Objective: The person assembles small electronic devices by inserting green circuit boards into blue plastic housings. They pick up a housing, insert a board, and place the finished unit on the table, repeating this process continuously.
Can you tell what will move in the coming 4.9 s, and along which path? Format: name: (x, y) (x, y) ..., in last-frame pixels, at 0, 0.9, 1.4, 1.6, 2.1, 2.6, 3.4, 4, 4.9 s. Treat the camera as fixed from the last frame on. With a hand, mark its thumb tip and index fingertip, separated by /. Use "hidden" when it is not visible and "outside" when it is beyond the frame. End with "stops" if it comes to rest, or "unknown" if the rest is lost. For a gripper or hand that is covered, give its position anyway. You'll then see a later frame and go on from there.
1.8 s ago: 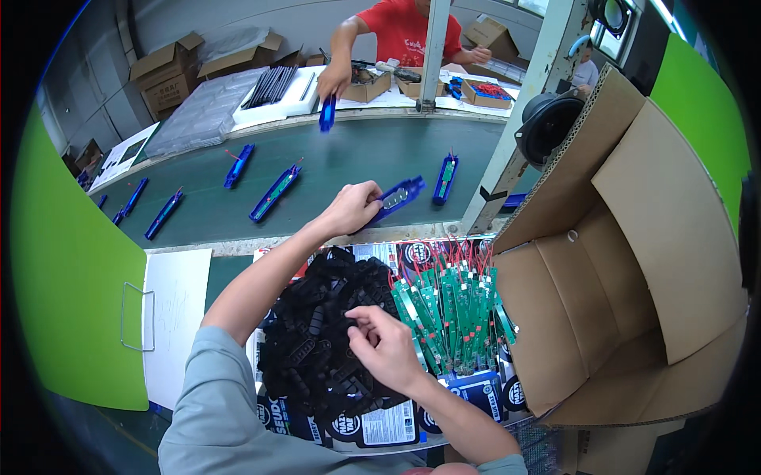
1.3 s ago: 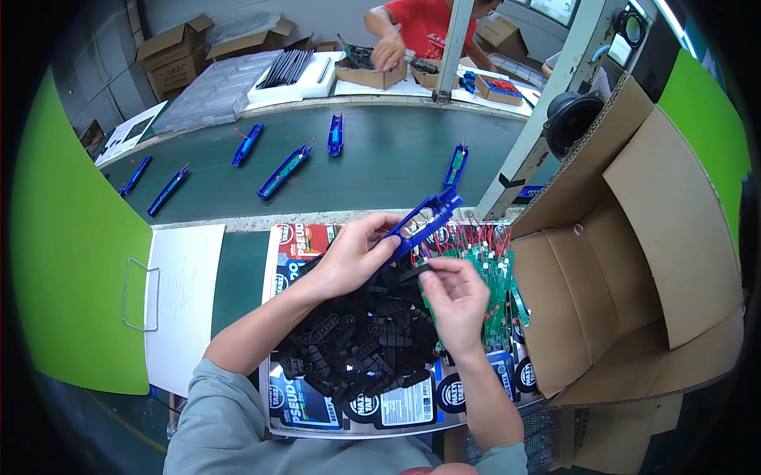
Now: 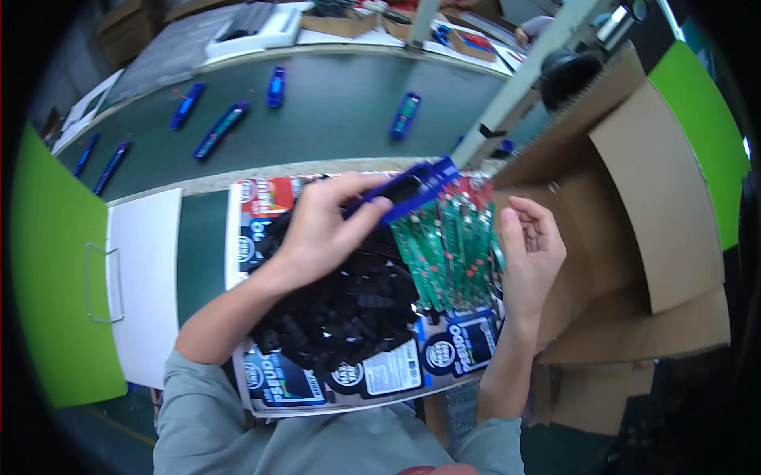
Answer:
blue plastic housing: (398, 194) (399, 203) (393, 198) (398, 204) (408, 208) (408, 210) (417, 213) (419, 213) (340, 137)
green circuit board with wires: hidden (499, 215) (423, 228) (425, 250) (409, 230) (408, 221) (416, 211) (418, 211) (343, 130)
black rubber button pad: (402, 190) (405, 196) (405, 185) (408, 190) (418, 197) (419, 199) hidden hidden hidden
left hand: (384, 204)/(391, 181) (390, 211)/(393, 194) (386, 190)/(400, 179) (391, 198)/(404, 183) (399, 209)/(409, 189) (400, 214)/(412, 193) (399, 231)/(412, 200) (398, 227)/(409, 196) (337, 145)/(341, 119)
right hand: (501, 214)/(508, 200) (496, 224)/(505, 210) (459, 215)/(465, 205) (458, 221)/(469, 199) (440, 228)/(461, 208) (435, 219)/(448, 198) (429, 207)/(462, 187) (425, 206)/(446, 190) (367, 261)/(359, 237)

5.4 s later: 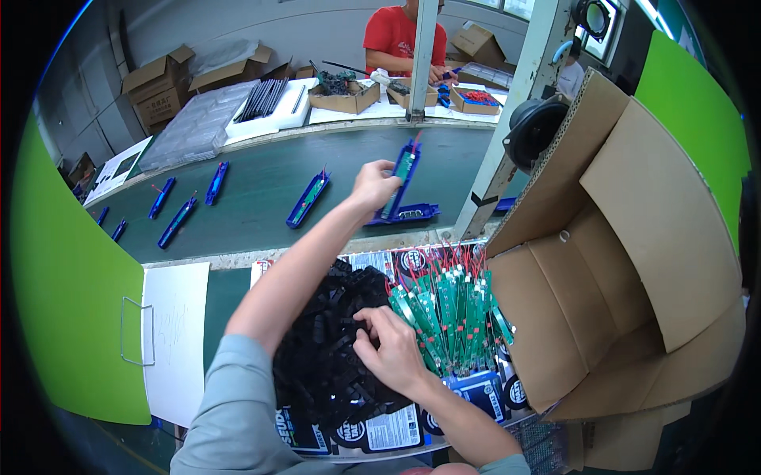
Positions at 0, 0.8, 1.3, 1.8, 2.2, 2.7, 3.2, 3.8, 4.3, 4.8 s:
blue plastic housing: (400, 180) (447, 183) (321, 198) stops
blue plastic housing: (403, 215) (403, 215) (381, 209) (287, 265) (348, 299) (373, 304) (359, 290) (352, 301) (337, 297) (355, 300)
green circuit board with wires: (401, 177) (447, 180) (322, 196) stops
green circuit board with wires: hidden hidden hidden hidden hidden hidden hidden (473, 294) (458, 301) (390, 314)
black rubber button pad: hidden hidden (358, 327) (371, 313) (402, 292) (401, 304) (384, 281) (391, 289) (391, 276) (400, 282)
left hand: (399, 183)/(398, 172) (438, 190)/(430, 182) (376, 215)/(372, 206) (355, 232)/(355, 221) (370, 299)/(379, 282) (375, 306)/(380, 290) (369, 294)/(375, 272) (377, 301)/(382, 279) (380, 295)/(393, 274) (380, 293)/(398, 276)
right hand: (362, 334)/(361, 319) (356, 343)/(359, 331) (359, 332)/(361, 318) (384, 314)/(389, 302) (415, 299)/(425, 287) (408, 297)/(447, 267) (464, 288)/(477, 281) (461, 285)/(475, 276) (484, 283)/(496, 263) (412, 310)/(426, 293)

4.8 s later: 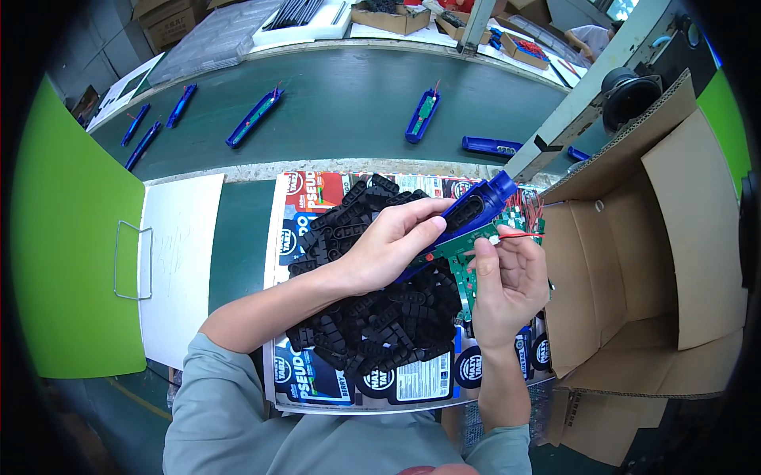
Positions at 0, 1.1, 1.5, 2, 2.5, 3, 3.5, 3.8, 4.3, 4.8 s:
blue plastic housing: (454, 226) (500, 244) (505, 244) (467, 153) (471, 123) (522, 112) (534, 116) (538, 117) (461, 114) (461, 114)
blue plastic housing: (493, 147) (493, 147) (493, 147) (493, 147) (493, 147) (493, 147) (493, 147) (493, 147) (493, 147) (447, 131)
green circuit board with wires: (452, 248) (513, 245) (512, 247) (517, 155) (493, 115) (535, 106) (541, 111) (543, 110) (464, 112) (464, 112)
left hand: (444, 222)/(461, 206) (444, 244)/(458, 216) (439, 236)/(454, 209) (395, 148)/(404, 128) (428, 131)/(429, 119) (477, 118)/(474, 109) (497, 125)/(492, 118) (499, 126)/(495, 121) (447, 129)/(443, 118) (397, 143)/(395, 134)
right hand: (477, 246)/(496, 230) (469, 224)/(507, 203) (469, 223)/(494, 204) (409, 265)/(416, 248) (399, 263)/(402, 254) (395, 266)/(397, 255) (387, 282)/(397, 268) (386, 289)/(397, 273) (393, 268)/(395, 257) (399, 263)/(401, 251)

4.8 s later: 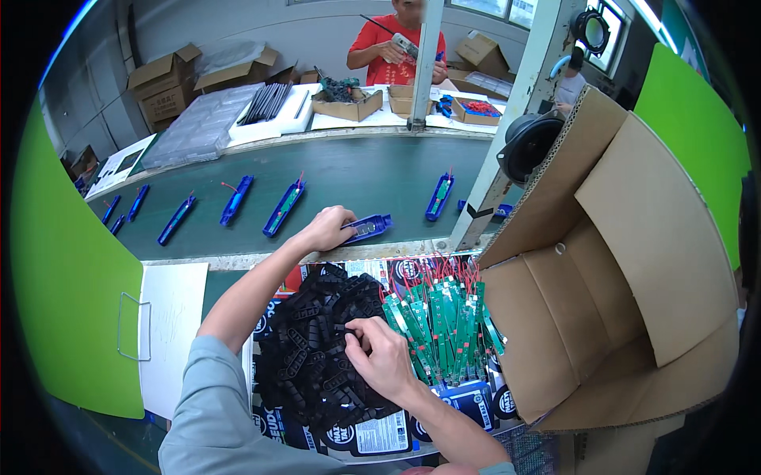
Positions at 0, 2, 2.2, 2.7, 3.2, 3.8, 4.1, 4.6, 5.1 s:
blue plastic housing: (357, 230) (363, 291) (359, 292) (351, 284) (364, 304) (368, 306) (367, 311) (373, 315) (385, 310)
green circuit board with wires: hidden (474, 318) (475, 310) (459, 328) (395, 327) (383, 323) (378, 320) (384, 312) (393, 306)
black rubber button pad: (345, 330) (383, 288) (386, 290) (386, 281) (398, 294) (399, 297) (400, 301) hidden hidden
left hand: (354, 231)/(354, 222) (365, 298)/(370, 279) (369, 300)/(375, 281) (374, 293)/(383, 274) (380, 298)/(398, 290) (381, 301)/(401, 293) (379, 302)/(400, 293) (380, 305)/(398, 295) (386, 319)/(398, 296)
right hand: (352, 336)/(353, 326) (465, 316)/(482, 316) (460, 313)/(475, 309) (490, 302)/(503, 286) (433, 313)/(453, 294) (408, 319)/(426, 299) (402, 316)/(416, 296) (402, 308)/(416, 290) (402, 302)/(427, 284)

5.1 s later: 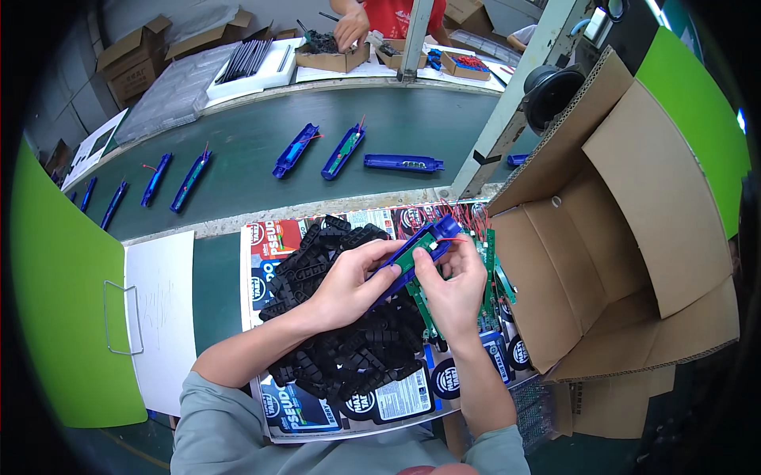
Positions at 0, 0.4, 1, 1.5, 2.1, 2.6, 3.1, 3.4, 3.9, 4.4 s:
blue plastic housing: (411, 258) (396, 236) (301, 197) (400, 142) (454, 135) (461, 139) (457, 131) (452, 133) (433, 137) (433, 137)
blue plastic housing: (403, 163) (403, 163) (403, 163) (403, 163) (403, 163) (403, 163) (403, 163) (403, 163) (358, 151) (400, 144)
green circuit board with wires: (410, 255) (395, 234) (301, 194) (401, 138) (455, 129) (463, 135) (459, 128) (454, 130) (434, 135) (434, 135)
black rubber button pad: hidden hidden hidden hidden hidden hidden hidden hidden (360, 287) (375, 276)
left hand: (400, 271)/(409, 245) (387, 247)/(394, 220) (325, 185)/(328, 160) (388, 146)/(389, 138) (439, 147)/(434, 140) (444, 149)/(443, 143) (438, 139)/(439, 138) (431, 139)/(431, 134) (328, 171)/(328, 161) (346, 176)/(347, 172)
right hand: (416, 251)/(439, 231) (415, 251)/(426, 230) (360, 314)/(358, 302) (374, 287)/(379, 274) (358, 297)/(363, 286) (357, 308)/(363, 283) (357, 309)/(364, 286) (358, 302)/(363, 284) (361, 290)/(364, 278) (386, 275)/(387, 260)

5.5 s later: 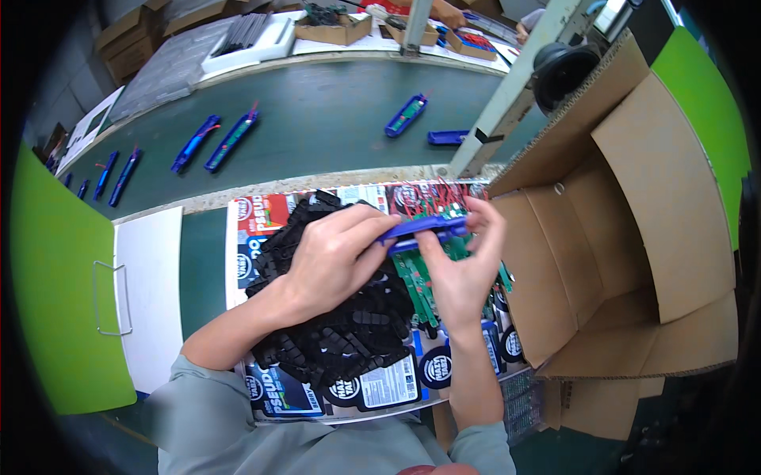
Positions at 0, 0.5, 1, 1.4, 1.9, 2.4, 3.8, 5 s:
blue plastic housing: (414, 232) (391, 207) (384, 213) (386, 231) (393, 231) (397, 235) (403, 240) (356, 123)
green circuit board with wires: hidden (481, 246) (490, 229) (432, 265) (400, 253) (396, 249) (407, 234) (373, 131)
black rubber button pad: (414, 239) (388, 208) (392, 210) (407, 217) (412, 217) (416, 221) hidden hidden
left hand: (383, 240)/(394, 222) (371, 222)/(378, 196) (378, 223)/(386, 205) (392, 227)/(406, 211) (389, 223)/(408, 211) (393, 230)/(410, 217) (392, 248)/(404, 221) (368, 134)/(368, 123)
right hand: (419, 232)/(462, 203) (477, 237)/(489, 234) (493, 229)/(500, 223) (473, 239)/(485, 215) (428, 251)/(446, 231) (424, 244)/(435, 224) (418, 227)/(432, 213) (354, 280)/(351, 263)

